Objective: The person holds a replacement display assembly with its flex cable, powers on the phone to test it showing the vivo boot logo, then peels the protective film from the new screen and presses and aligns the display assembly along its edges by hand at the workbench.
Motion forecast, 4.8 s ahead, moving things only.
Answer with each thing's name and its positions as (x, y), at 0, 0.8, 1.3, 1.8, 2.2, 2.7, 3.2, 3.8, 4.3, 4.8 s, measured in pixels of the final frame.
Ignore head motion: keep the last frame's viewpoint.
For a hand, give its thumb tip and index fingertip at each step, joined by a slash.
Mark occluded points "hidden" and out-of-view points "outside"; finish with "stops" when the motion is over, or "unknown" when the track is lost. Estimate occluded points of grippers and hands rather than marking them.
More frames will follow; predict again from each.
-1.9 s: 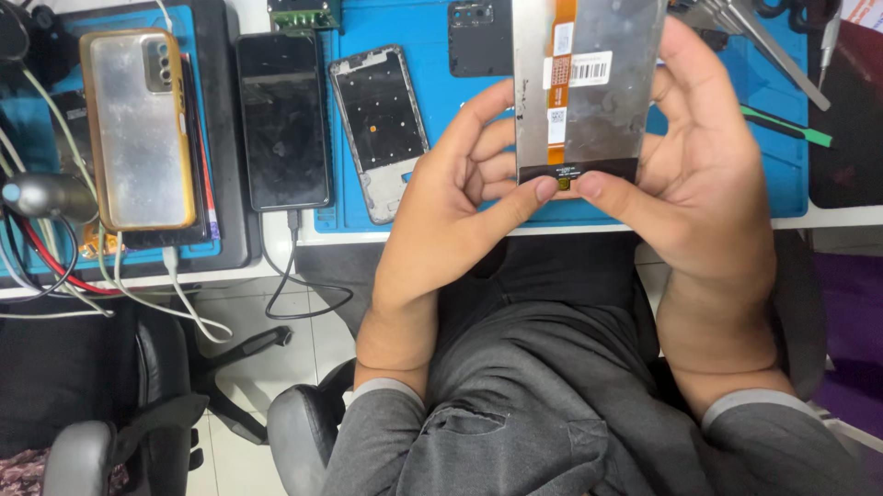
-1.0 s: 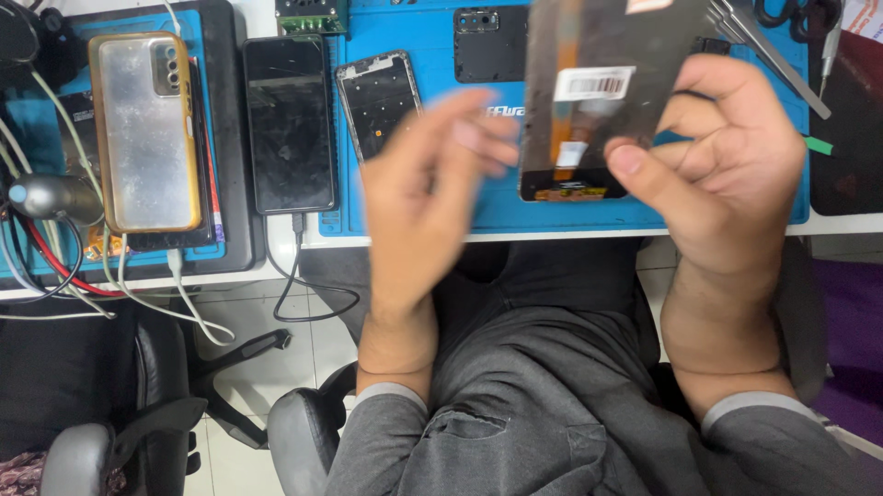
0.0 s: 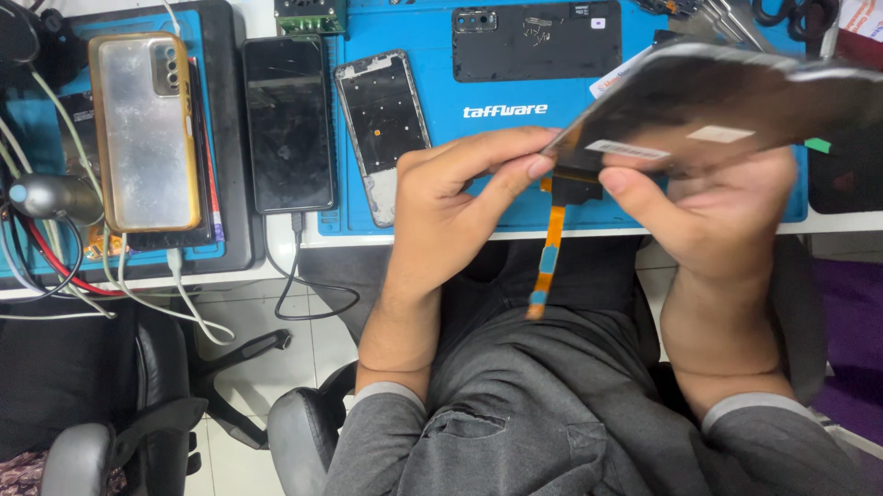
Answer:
replacement display assembly with flex cable: (711, 110) (560, 78) (563, 97) (601, 106) (659, 81) (696, 56) (733, 42) (657, 88) (665, 92) (564, 95)
phone chassis with motherboard: (384, 132) (384, 132) (384, 132) (384, 132) (384, 132) (398, 124) (428, 104) (383, 105) (406, 119) (493, 131)
left hand: (544, 163)/(546, 132) (513, 139)/(518, 97) (515, 148)/(523, 92) (530, 179)/(542, 133) (524, 133)/(510, 85) (447, 146)/(348, 65) (398, 80)/(367, 16) (355, 125)/(344, 30) (403, 170)/(346, 18) (530, 217)/(450, 53)
right hand: (610, 175)/(641, 143) (590, 197)/(580, 168) (589, 228)/(574, 206) (745, 169)/(754, 98) (689, 82)/(660, 31) (774, 38)/(682, 8) (820, 53)/(722, 17) (632, 196)/(639, 76) (634, 200)/(647, 78) (575, 210)/(579, 93)

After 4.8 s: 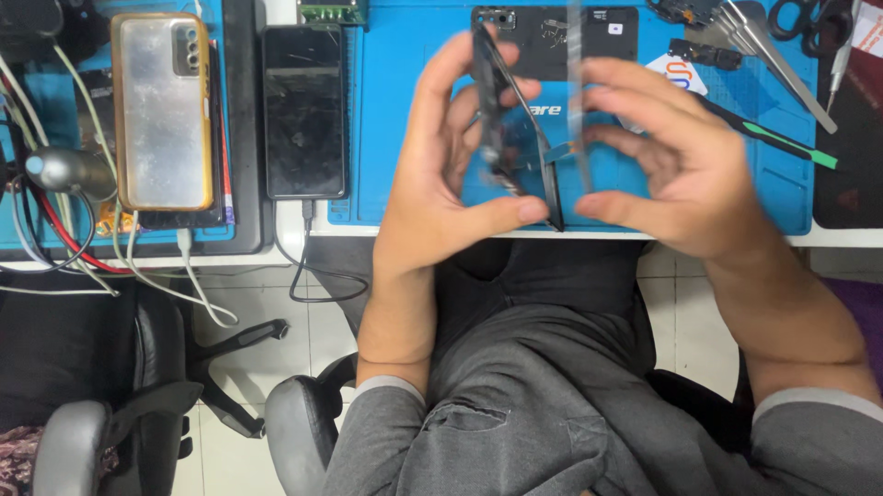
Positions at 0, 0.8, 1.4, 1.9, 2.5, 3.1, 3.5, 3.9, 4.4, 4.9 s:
replacement display assembly with flex cable: (578, 96) (567, 95) (510, 118) (520, 119) hidden hidden hidden hidden hidden hidden
phone chassis with motherboard: (510, 127) (503, 131) (499, 120) (512, 125) (525, 124) (581, 155) (577, 149) (563, 150) (500, 128) (477, 108)
left hand: (538, 216)/(469, 49) (533, 217)/(455, 62) (549, 211)/(478, 61) (550, 193)/(469, 56) (432, 77)/(534, 37) (506, 115)/(577, 71) (517, 124)/(574, 76) (496, 118)/(553, 63) (420, 117)/(458, 27) (410, 137)/(405, 45)
right hand: (583, 211)/(593, 96) (570, 205)/(568, 86) (546, 228)/(540, 141) (536, 232)/(546, 134) (564, 191)/(578, 105) (577, 143)/(607, 35) (583, 145)/(590, 82) (565, 141)/(559, 60) unknown

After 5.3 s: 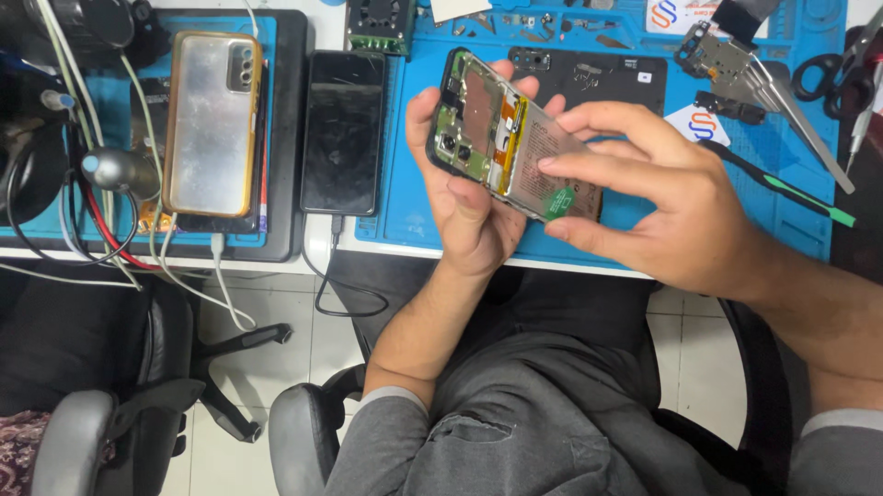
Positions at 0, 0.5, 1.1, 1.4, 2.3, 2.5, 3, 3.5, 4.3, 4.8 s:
phone chassis with motherboard: (508, 145) (513, 153) (537, 166) stops
silver phone battery with green sticker: (555, 172) (554, 183) (567, 203) (565, 203) hidden hidden hidden hidden hidden hidden
left hand: (458, 195)/(438, 100) (464, 215)/(447, 110) (500, 223)/(482, 125) (496, 212)/(468, 116) (548, 173)/(500, 95) (549, 172)/(506, 95) (552, 165)/(514, 117) (546, 159)/(509, 99) (551, 156)/(515, 107) (550, 155)/(515, 107)
right hand: (559, 228)/(547, 165) (550, 251)/(542, 179) (548, 242)/(547, 145) (550, 242)/(538, 140) (586, 200)/(561, 174) (583, 199)/(561, 177) (584, 195)/(564, 176) stops

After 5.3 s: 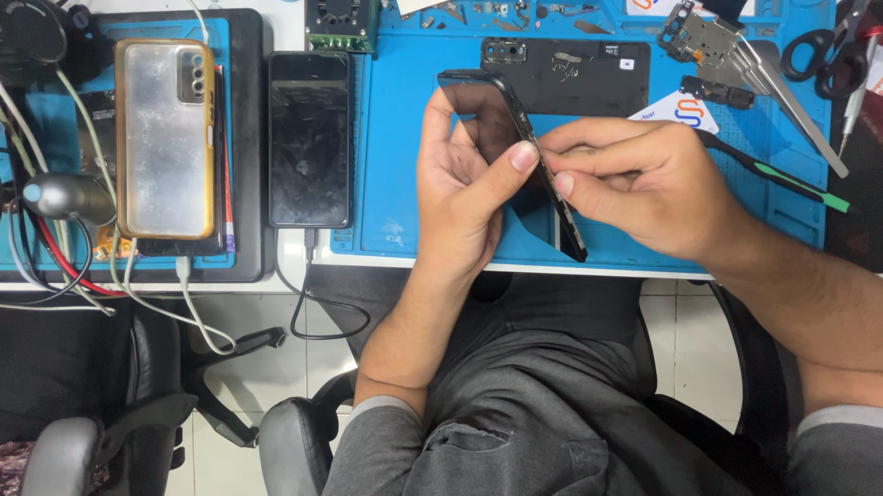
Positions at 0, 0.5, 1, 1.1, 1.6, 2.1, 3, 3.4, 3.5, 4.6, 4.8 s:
replacement display assembly with flex cable: (508, 154) (510, 138) (564, 110) (567, 111) (566, 108) (583, 115) (530, 175) (525, 174) (523, 171) (499, 94) (493, 101)
phone chassis with motherboard: (516, 157) (510, 138) (564, 110) (567, 111) (566, 108) (583, 115) (530, 175) (525, 174) (523, 171) (499, 94) (493, 101)
long metal tweezers: (795, 110) (795, 110) (795, 110) (795, 110) (795, 110) (795, 110) (795, 110) (795, 110) (795, 110) (795, 110) (784, 76)
left hand: (531, 151)/(492, 101) (493, 123)/(463, 67) (495, 154)/(477, 78) (495, 156)/(477, 81) (481, 150)/(461, 100) outside (479, 152)/(506, 95) (470, 142)/(504, 92) (464, 134)/(497, 82) (484, 146)/(480, 80) (485, 146)/(476, 78)
right hand: (565, 184)/(544, 170) (564, 180)/(540, 119) (617, 147)/(598, 77) (618, 147)/(597, 76) (609, 149)/(602, 75) (615, 150)/(613, 71) (578, 215)/(552, 151) (572, 214)/(542, 150) (570, 210)/(542, 144) (845, 100)/(866, 76) (783, 109)/(817, 74)

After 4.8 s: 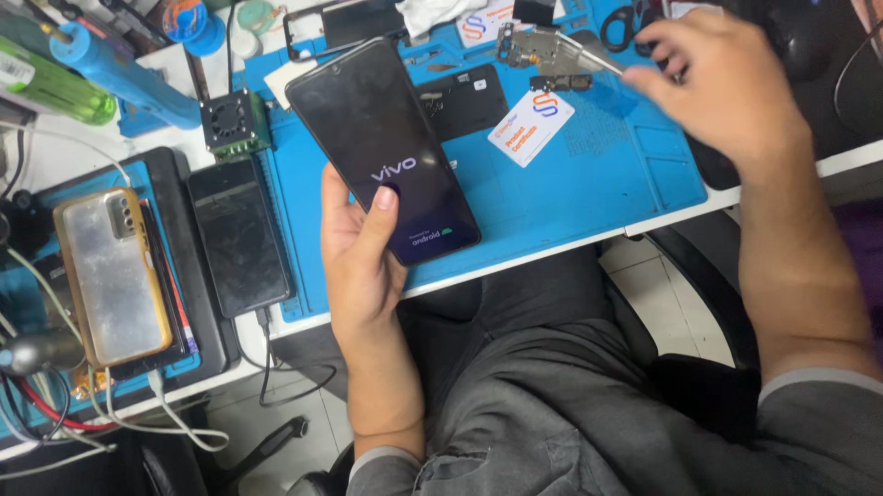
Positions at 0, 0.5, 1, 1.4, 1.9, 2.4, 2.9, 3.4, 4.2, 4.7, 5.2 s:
replacement display assembly with flex cable: (385, 152) (390, 149) (391, 151) (420, 148) (465, 50) (469, 90) (477, 103) (463, 107) (463, 96) stops
phone chassis with motherboard: (385, 152) (390, 149) (391, 151) (420, 148) (465, 50) (469, 90) (477, 103) (463, 107) (463, 96) stops
long metal tweezers: (596, 58) (668, 30) (676, 76) stops
thin blue plastic pry card: (614, 99) (614, 99) (623, 77) (691, 10) stops
left hand: (390, 190)/(367, 138) (397, 186)/(371, 133) (397, 188)/(371, 136) (422, 184)/(398, 132) (461, 105)/(441, 50) (400, 142)/(402, 85) (325, 159)/(243, 123) (334, 155)/(301, 122) (403, 152)/(391, 99) stops
right hand: (643, 74)/(655, 38) (699, 61)/(703, 46) (653, 82)/(665, 68) outside (549, 71)/(487, 36) (516, 172)/(475, 98) (522, 183)/(480, 118) (512, 182)/(470, 124) (515, 174)/(473, 110) stops

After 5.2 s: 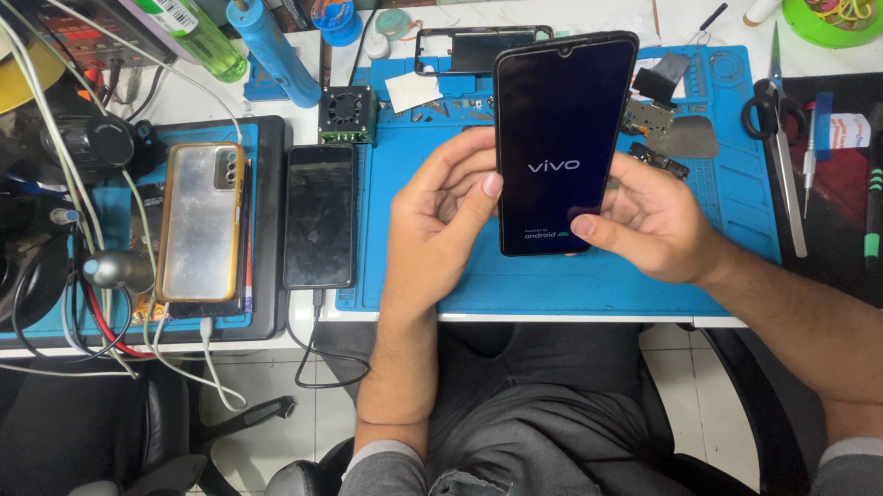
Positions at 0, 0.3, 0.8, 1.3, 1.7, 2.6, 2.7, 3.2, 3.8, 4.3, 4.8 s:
replacement display assembly with flex cable: (560, 143) (561, 143) (560, 141) (561, 143) (562, 142) (506, 210) (507, 210) (505, 214) (526, 103) hidden hidden
phone chassis with motherboard: (560, 143) (561, 143) (560, 141) (561, 143) (562, 142) (506, 210) (507, 210) (505, 214) (526, 103) (472, 192) (504, 193)
silver phone battery with green sticker: hidden hidden hidden hidden hidden hidden hidden hidden hidden (478, 239) (501, 243)
left hand: (495, 182)/(496, 132) (495, 181)/(496, 131) (495, 178)/(497, 131) (496, 177)/(497, 130) (497, 176)/(496, 128) (474, 173)/(468, 131) (474, 174)/(465, 130) (478, 185)/(462, 141) (523, 172)/(446, 84) (368, 248)/(527, 161) (407, 235)/(544, 185)
right hand: (585, 225)/(560, 160) (584, 224)/(559, 159) (582, 222)/(558, 158) (582, 224)/(558, 158) (582, 223)/(558, 156) (559, 251)/(536, 204) (559, 251)/(536, 205) (559, 250)/(538, 214) (555, 199)/(544, 132) (565, 163)/(559, 125) (523, 178)/(527, 151)

